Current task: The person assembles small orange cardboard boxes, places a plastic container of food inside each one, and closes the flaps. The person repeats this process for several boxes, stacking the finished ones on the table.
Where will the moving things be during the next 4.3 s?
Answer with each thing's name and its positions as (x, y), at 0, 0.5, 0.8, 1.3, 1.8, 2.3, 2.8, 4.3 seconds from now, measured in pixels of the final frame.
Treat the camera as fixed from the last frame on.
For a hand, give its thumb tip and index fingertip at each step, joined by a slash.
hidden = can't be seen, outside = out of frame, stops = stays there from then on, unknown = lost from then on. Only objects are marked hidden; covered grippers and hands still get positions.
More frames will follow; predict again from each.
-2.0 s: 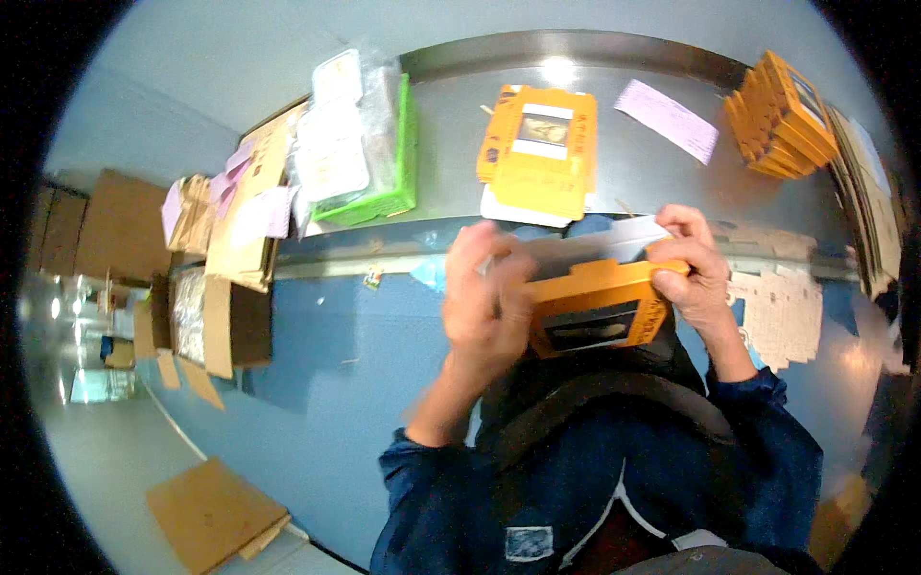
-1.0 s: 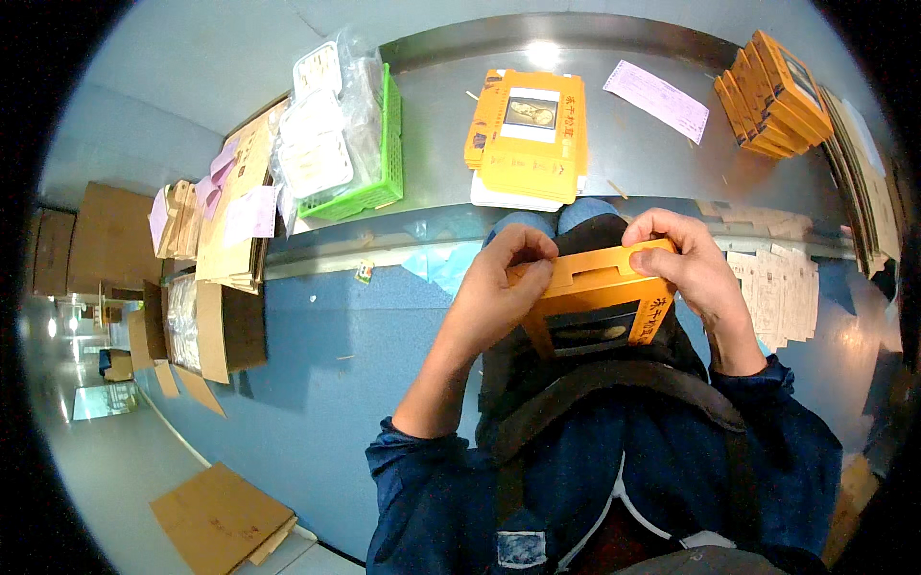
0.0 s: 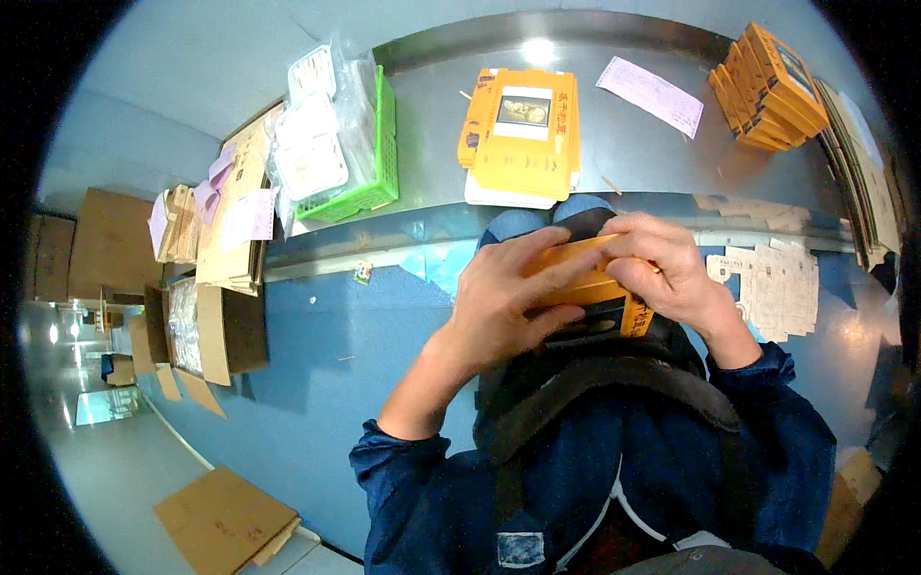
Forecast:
orange cardboard box with window: (587, 290) (589, 278) (567, 266) (610, 289) (630, 289) (631, 281) (629, 265) (627, 191)
left hand: (569, 312)/(578, 254) (559, 288)/(565, 228) (515, 243)/(525, 224) (593, 264)/(591, 256) (592, 278)/(592, 266) (597, 326)/(583, 254) (551, 274)/(562, 227) (576, 223)/(594, 205)
right hand: (619, 270)/(611, 243) (640, 295)/(612, 242) (622, 275)/(607, 219) (626, 233)/(619, 240) (671, 258)/(683, 247) (708, 217)/(681, 214) (712, 250)/(677, 201) (625, 232)/(611, 208)

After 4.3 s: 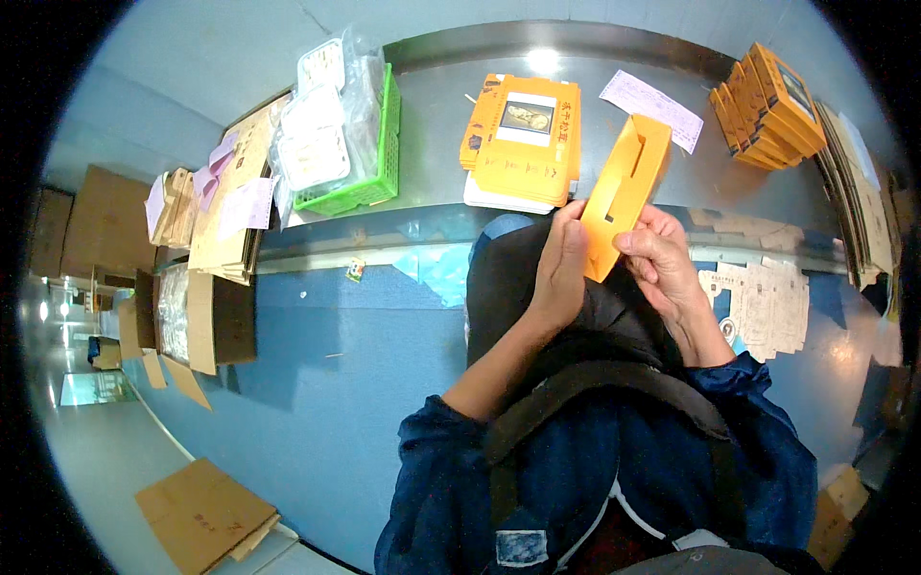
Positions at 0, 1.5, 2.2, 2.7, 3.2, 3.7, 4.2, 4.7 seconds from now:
orange cardboard box with window: (623, 197) (570, 250) (556, 247) (565, 247) (559, 243) (562, 249) (565, 249) (569, 252)
left hand: (572, 226)/(590, 211) (538, 185)/(557, 172) (510, 182)/(530, 159) (529, 177)/(547, 167) (509, 176)/(534, 162) (518, 177)/(544, 169) (526, 175)/(546, 170) (533, 176)/(551, 171)
right hand: (620, 236)/(606, 213) (594, 239)/(562, 202) (561, 195)/(541, 202) (561, 239)/(548, 225) (572, 196)/(545, 207) (559, 238)/(543, 235) (576, 228)/(566, 228) (570, 236)/(564, 236)

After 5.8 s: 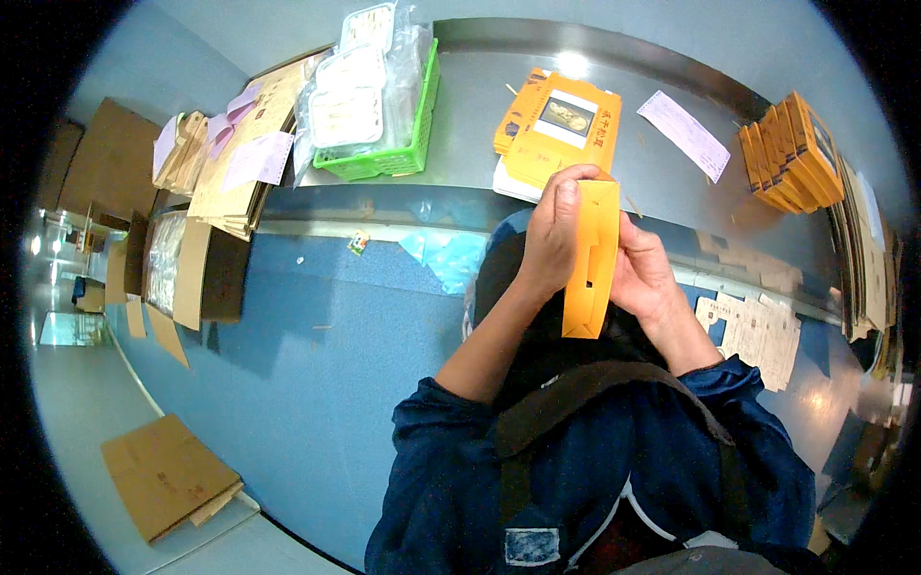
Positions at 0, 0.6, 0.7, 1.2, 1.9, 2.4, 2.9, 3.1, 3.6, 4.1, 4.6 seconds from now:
orange cardboard box with window: (591, 259) (586, 252) (583, 251) (578, 243) (592, 211) (605, 202) (603, 199) (605, 204) (620, 236) (579, 176) (598, 182)
left hand: (566, 184)/(591, 174) (572, 208)/(567, 180) (569, 206)/(569, 180) (573, 187)/(566, 159) (584, 250)/(571, 189) (580, 216)/(583, 178) (594, 218)/(590, 192) (582, 214)/(584, 200) (568, 270)/(592, 195) (502, 167)/(500, 164) (531, 181)/(528, 171)
right hand: (621, 211)/(586, 202) (609, 211)/(591, 222) (610, 209)/(588, 217) (614, 188)/(569, 188) (603, 174)/(585, 170) (641, 156)/(600, 149) (605, 178)/(579, 174) (597, 191)/(577, 188) (666, 273)/(658, 152) (689, 208)/(672, 199) (698, 223)/(703, 213)

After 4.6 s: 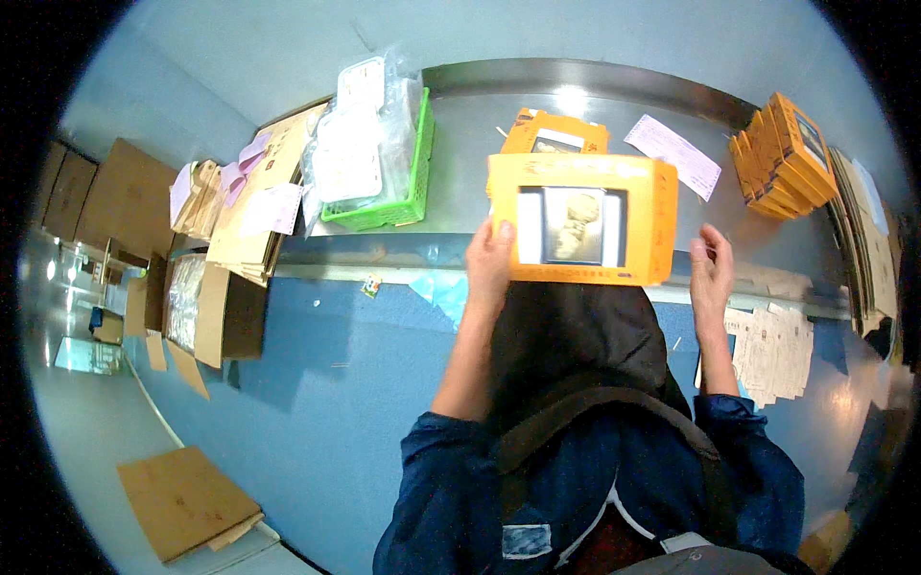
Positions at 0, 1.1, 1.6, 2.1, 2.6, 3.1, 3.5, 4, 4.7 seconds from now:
orange cardboard box with window: (580, 220) (637, 286) (669, 312) (690, 314) (678, 319) (686, 325) (674, 320) (670, 271) (632, 276)
left hand: (516, 227)/(514, 216) (528, 245)/(565, 256) (592, 330)/(579, 243) (626, 353)/(599, 251) (612, 358)/(596, 288) (611, 333)/(630, 273) (632, 267)/(638, 281) (584, 319)/(569, 256) (569, 283)/(574, 237)
right hand: (683, 247)/(687, 236) (552, 284)/(546, 267) (620, 276)/(610, 260) (672, 247)/(661, 230) (680, 245)/(667, 230) (685, 243)/(670, 230) (699, 240)/(679, 229) (701, 247)/(676, 241) (693, 295)/(681, 217)

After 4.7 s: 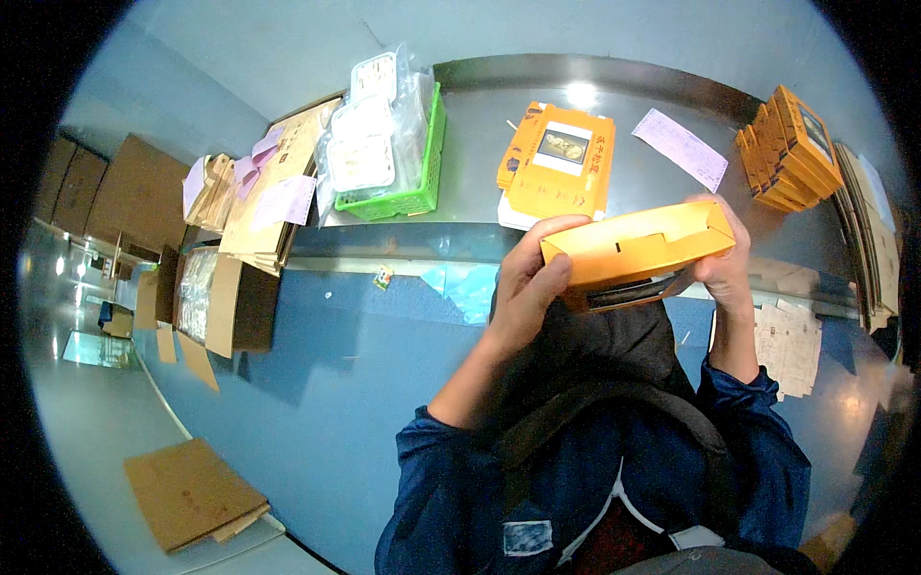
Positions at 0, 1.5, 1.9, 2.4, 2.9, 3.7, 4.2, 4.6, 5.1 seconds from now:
orange cardboard box with window: (638, 256) (605, 222) (573, 235) (595, 309) (612, 410) (569, 340) (568, 317) (560, 317) (563, 308)
left hand: (575, 261)/(580, 219) (555, 239)/(523, 220) (456, 242)/(494, 234) (487, 288)/(529, 286) (577, 467)/(510, 341) (526, 386)/(487, 303) (535, 377)/(511, 304) (529, 367)/(466, 271) (533, 362)/(485, 273)
right hand: (697, 274)/(685, 202) (699, 197)/(712, 154) (695, 254)/(661, 245) unknown

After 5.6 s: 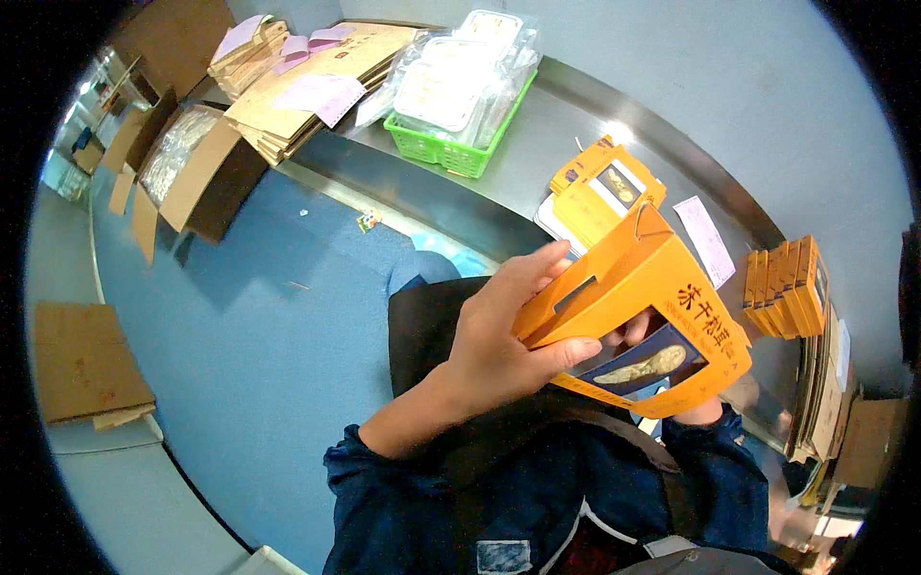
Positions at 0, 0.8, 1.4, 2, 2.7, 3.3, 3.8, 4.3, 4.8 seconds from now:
orange cardboard box with window: (633, 316) (605, 328) (545, 282) (525, 334) (562, 325) (576, 323) (594, 323) (578, 314) (583, 326)
left hand: (581, 344)/(562, 247) (545, 291)/(565, 273) (514, 268)/(513, 229) (508, 314)/(513, 260) (517, 297)/(518, 249) (516, 299)/(524, 275) (565, 316)/(560, 291) (545, 324)/(538, 291) (542, 324)/(553, 297)

